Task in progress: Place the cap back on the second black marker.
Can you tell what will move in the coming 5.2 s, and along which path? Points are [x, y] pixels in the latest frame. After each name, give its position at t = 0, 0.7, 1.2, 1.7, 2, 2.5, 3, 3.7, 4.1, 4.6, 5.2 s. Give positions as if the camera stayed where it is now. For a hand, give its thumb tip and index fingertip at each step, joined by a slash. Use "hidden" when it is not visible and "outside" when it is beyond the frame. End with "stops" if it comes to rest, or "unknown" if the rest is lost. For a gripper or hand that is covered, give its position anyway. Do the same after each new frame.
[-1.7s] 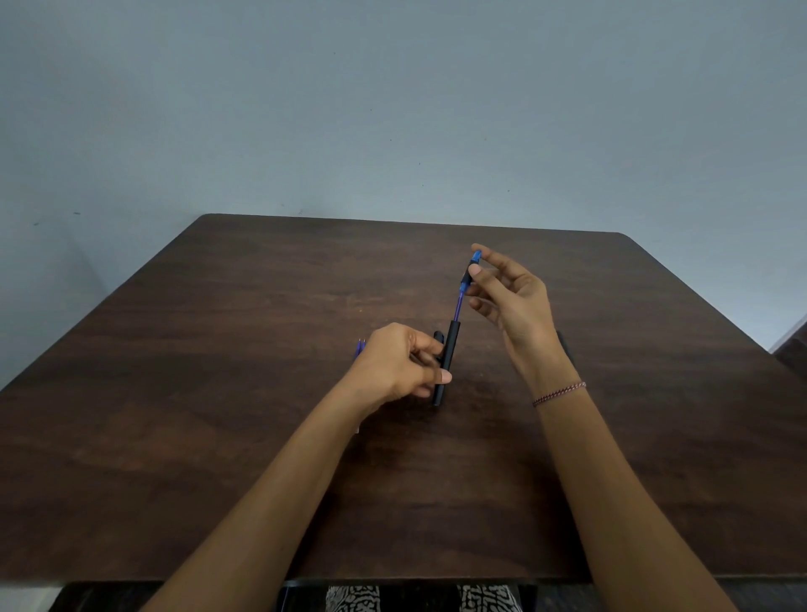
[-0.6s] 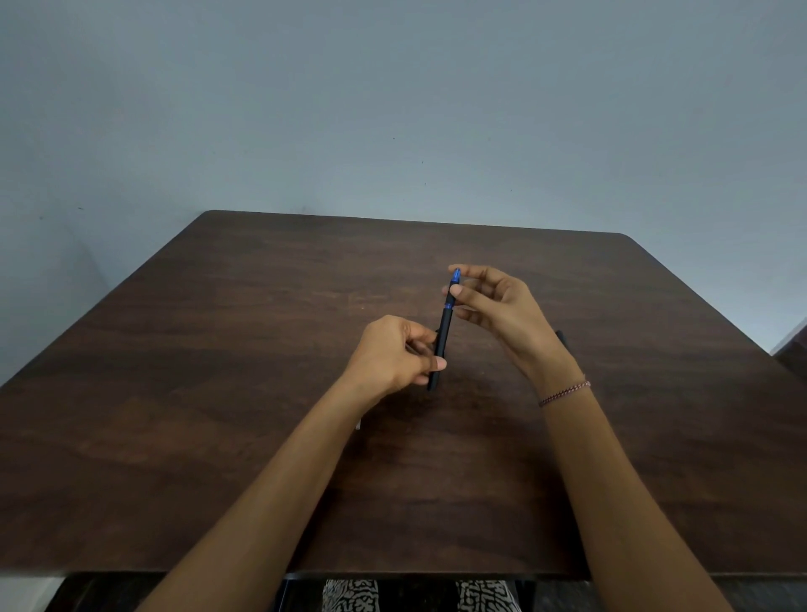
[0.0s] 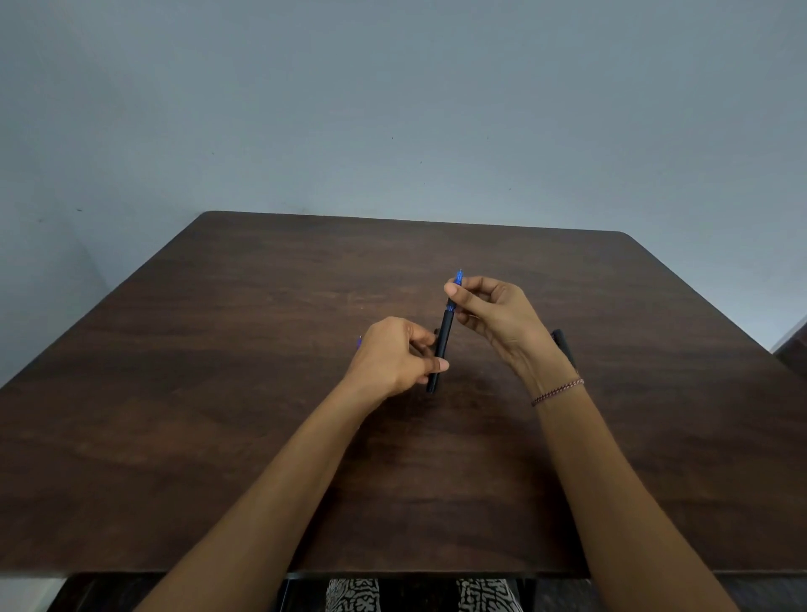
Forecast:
blue marker tip with black grip and refill: [455, 290] [448, 286] [448, 288] [454, 290] [448, 288] [451, 289] [448, 290] [449, 293] [446, 296] [433, 293] [441, 299]
black marker cap with blue clip: [439, 342] [439, 342] [439, 342] [439, 342] [439, 342] [439, 342] [439, 342] [439, 342] [439, 342] [439, 342] [452, 331]
left hand: [447, 362]/[436, 337] [447, 360]/[446, 348] [447, 361]/[449, 350] [449, 363]/[452, 351] [449, 362]/[448, 350] [449, 363]/[451, 352] [450, 364]/[451, 352] [448, 345]/[447, 338] [448, 349]/[436, 335] [440, 342]/[428, 330] [444, 348]/[434, 336]
right hand: [442, 287]/[448, 287] [456, 274]/[434, 276] [451, 285]/[443, 267] [446, 288]/[441, 270] [452, 282]/[439, 272] [448, 281]/[442, 283] [448, 287]/[440, 271] [448, 291]/[439, 279] [444, 292]/[440, 280] [444, 303]/[448, 298] [443, 314]/[445, 302]

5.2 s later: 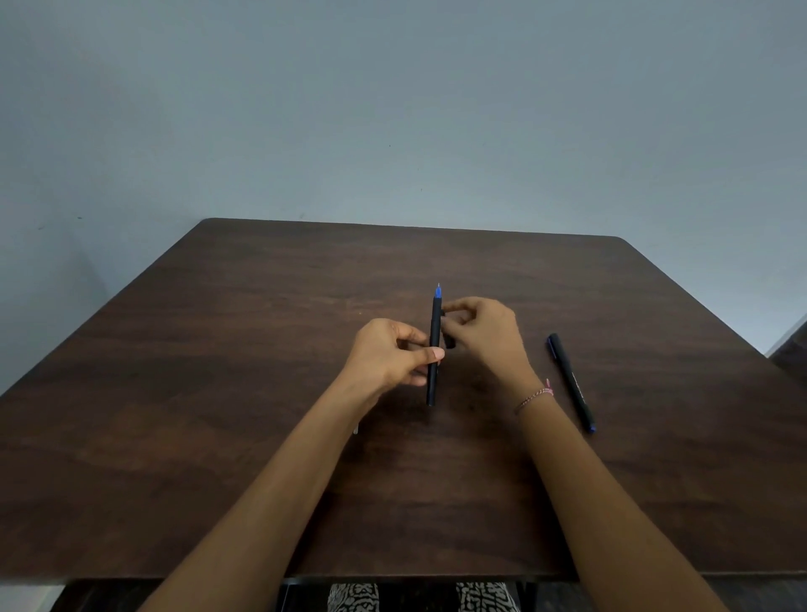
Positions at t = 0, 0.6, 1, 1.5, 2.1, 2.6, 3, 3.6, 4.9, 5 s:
black marker body: [432, 363] [441, 383] [440, 383] [441, 381] [431, 360] [429, 363] [432, 370] [448, 358] [551, 388] [552, 388]
blue marker tip with black grip and refill: [438, 304] [454, 322] [453, 320] hidden hidden hidden hidden hidden hidden hidden
black marker cap with blue clip: [449, 336] [473, 281] [471, 285] [459, 299] [433, 290] [434, 292] [440, 302] [443, 293] [534, 344] [535, 344]
left hand: [441, 352]/[431, 341] [453, 371]/[439, 353] [451, 369]/[440, 353] [453, 369]/[441, 352] [438, 346]/[429, 336] [435, 348]/[432, 336] [437, 353]/[439, 344] [452, 340]/[453, 340] [451, 357]/[454, 353] [452, 357]/[454, 353]
right hand: [441, 319]/[442, 306] [480, 272]/[483, 265] [474, 273]/[476, 267] [452, 279]/[461, 277] [423, 325]/[431, 267] [424, 336]/[431, 270] [429, 344]/[437, 286] [436, 321]/[441, 270] [532, 358]/[543, 340] [532, 359]/[541, 336]

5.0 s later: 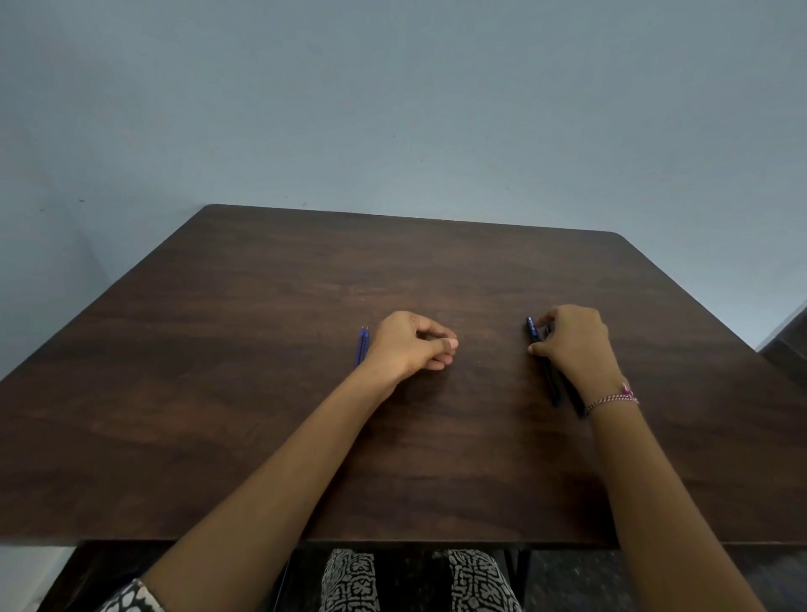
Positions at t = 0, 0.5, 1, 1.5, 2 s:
black marker body: [549, 375] [557, 376] stops
right hand: [530, 346]/[539, 325] [538, 346]/[546, 329] [546, 343]/[543, 332] [547, 354]/[554, 342] [542, 349]/[555, 339]

